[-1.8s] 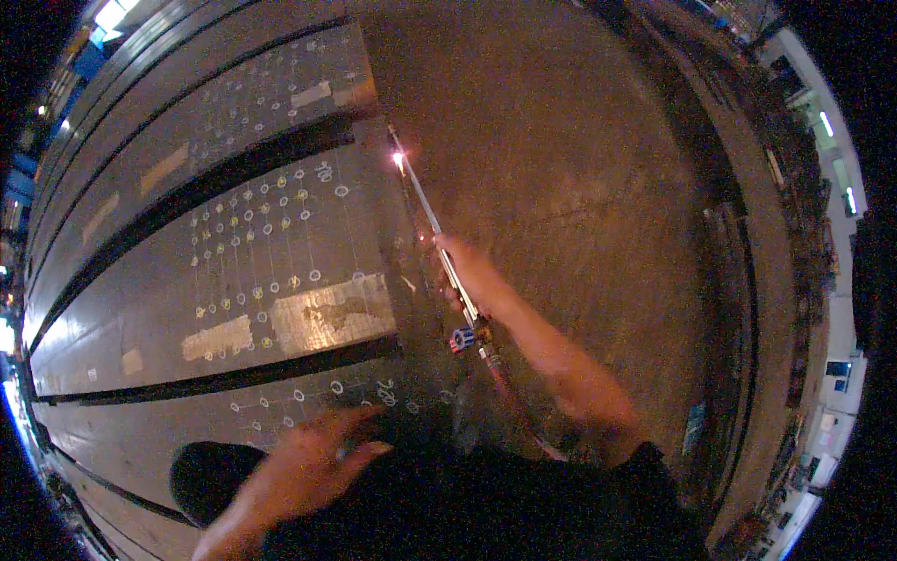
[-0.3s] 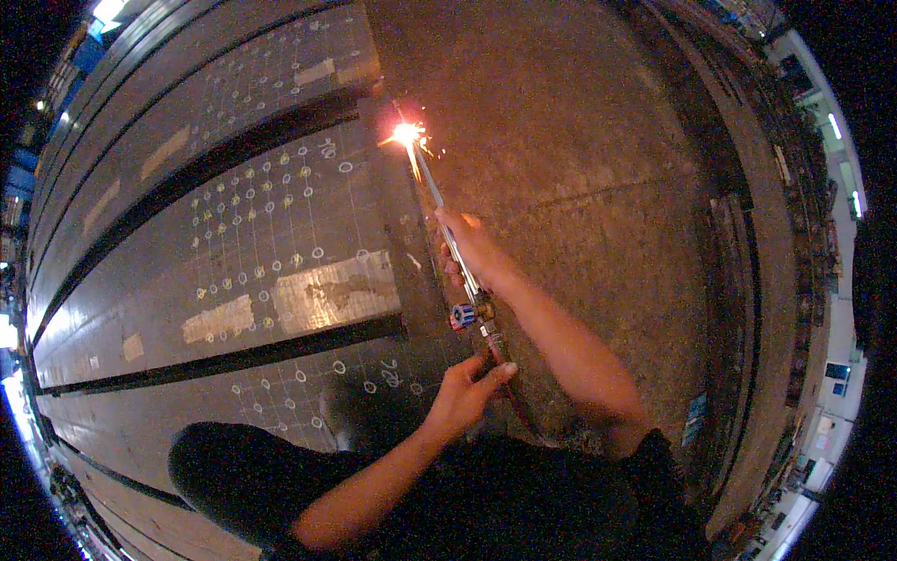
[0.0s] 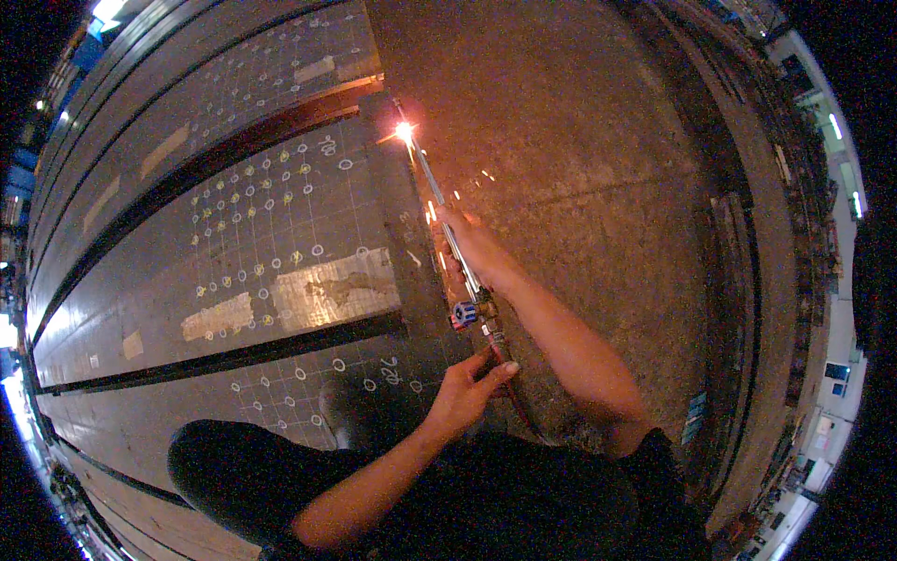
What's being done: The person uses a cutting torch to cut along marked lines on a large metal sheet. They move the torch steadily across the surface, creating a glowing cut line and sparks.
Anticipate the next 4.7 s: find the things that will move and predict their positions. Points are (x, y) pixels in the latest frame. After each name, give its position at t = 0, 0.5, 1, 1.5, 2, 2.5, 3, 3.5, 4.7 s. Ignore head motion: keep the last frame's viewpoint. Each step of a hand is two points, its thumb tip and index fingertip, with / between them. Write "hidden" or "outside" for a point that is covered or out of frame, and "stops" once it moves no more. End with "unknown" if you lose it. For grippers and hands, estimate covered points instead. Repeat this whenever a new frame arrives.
right hand: (438, 212)/(441, 223) (440, 206)/(443, 237) (441, 206)/(444, 232) (444, 204)/(446, 235) (444, 202)/(442, 232) (447, 206)/(449, 240) stops

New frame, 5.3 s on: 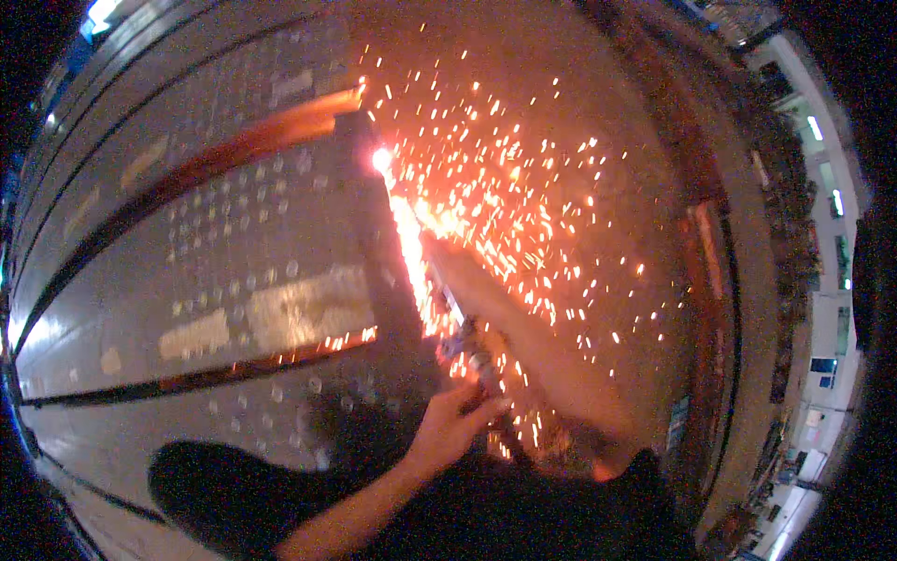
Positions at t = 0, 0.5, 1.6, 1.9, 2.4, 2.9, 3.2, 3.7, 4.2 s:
gas cutting torch with hose: (440, 278) (425, 265) (429, 268) stops

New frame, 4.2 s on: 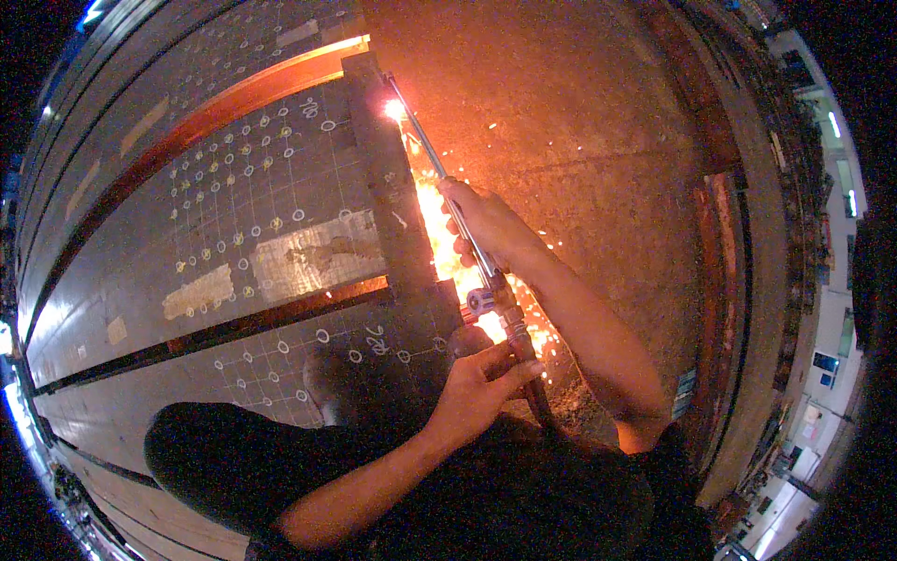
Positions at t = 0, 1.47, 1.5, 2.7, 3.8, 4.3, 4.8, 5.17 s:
left hand: (537, 368)/(536, 358) (542, 369)/(537, 359) (542, 369)/(537, 359) (543, 375)/(544, 366) (545, 379)/(542, 370) (546, 382)/(540, 370) (547, 381)/(546, 364) (549, 381)/(547, 373)
right hand: (448, 181)/(446, 217) (449, 186)/(449, 223) (450, 185)/(448, 223) (448, 192)/(454, 223) (450, 194)/(454, 229) stops

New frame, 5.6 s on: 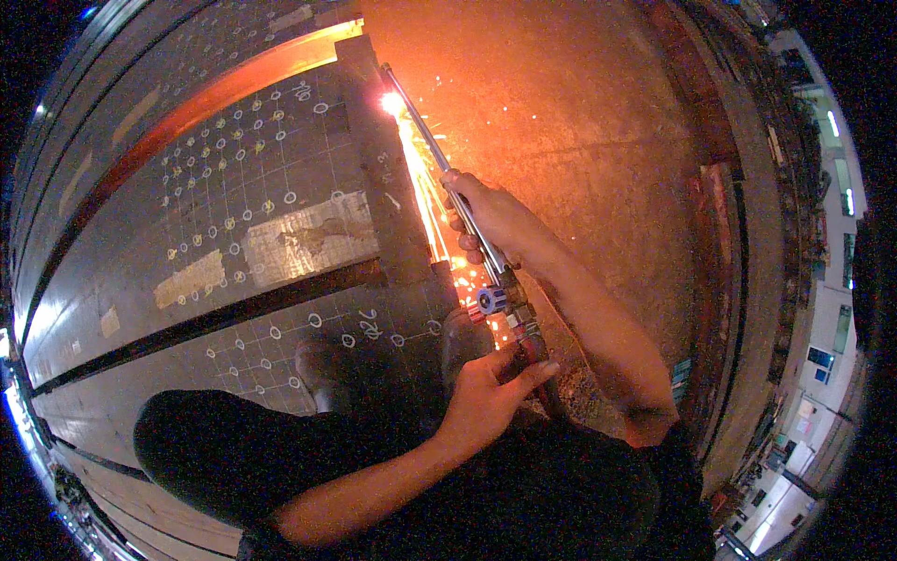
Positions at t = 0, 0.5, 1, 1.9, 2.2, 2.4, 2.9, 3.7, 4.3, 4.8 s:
gas cutting torch with hose: (461, 209) (462, 211) (463, 212) (466, 217) (465, 218) (467, 218) (468, 219) (472, 222) (473, 193) (516, 141)
left hand: (549, 367)/(545, 360) (547, 372)/(543, 353) (546, 372)/(547, 354) (553, 377)/(554, 361) (552, 377)/(552, 358) (555, 376)/(556, 365) (555, 377)/(554, 367) (558, 378)/(558, 372) (555, 388)/(545, 357) (476, 331)/(470, 313)
right hand: (447, 176)/(452, 209) (451, 177)/(455, 211) (452, 177)/(456, 212) (453, 184)/(458, 216) (455, 184)/(460, 220) (455, 184)/(459, 217) (453, 186)/(458, 219) (457, 186)/(460, 221) (472, 164)/(465, 202) (523, 131)/(511, 171)

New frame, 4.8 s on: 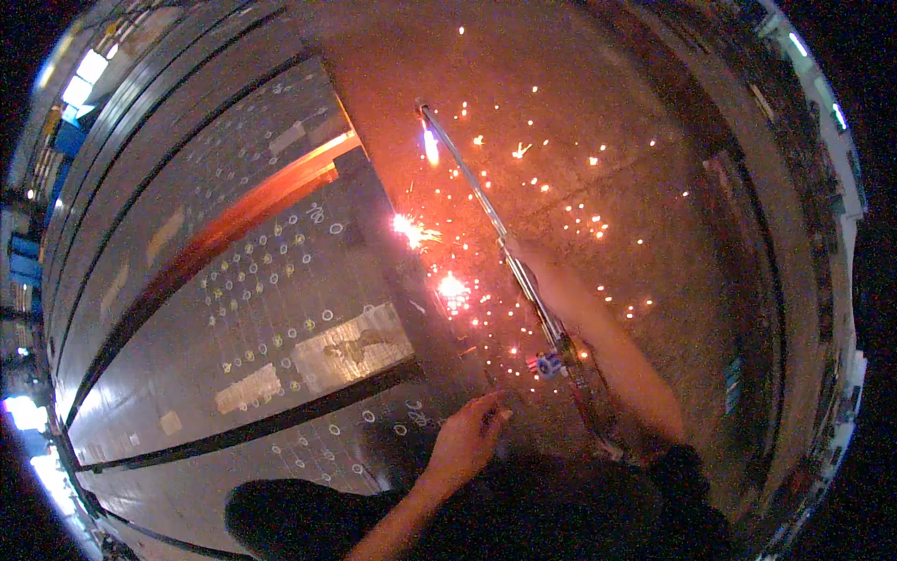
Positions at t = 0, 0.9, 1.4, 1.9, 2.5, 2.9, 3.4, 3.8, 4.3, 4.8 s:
gas cutting torch with hose: (507, 248) (645, 325) (730, 412) (610, 544) (495, 321) (483, 321) (468, 326) (469, 326) (467, 321) (466, 319)
left hand: (506, 413)/(500, 396) outside/(312, 558) outside outside outside outside outside outside outside outside
right hand: (510, 241)/(510, 273) (701, 433)/(687, 394) (744, 533)/(743, 483) outside (497, 308)/(500, 337) (480, 305)/(481, 327) (460, 311)/(464, 336) stops

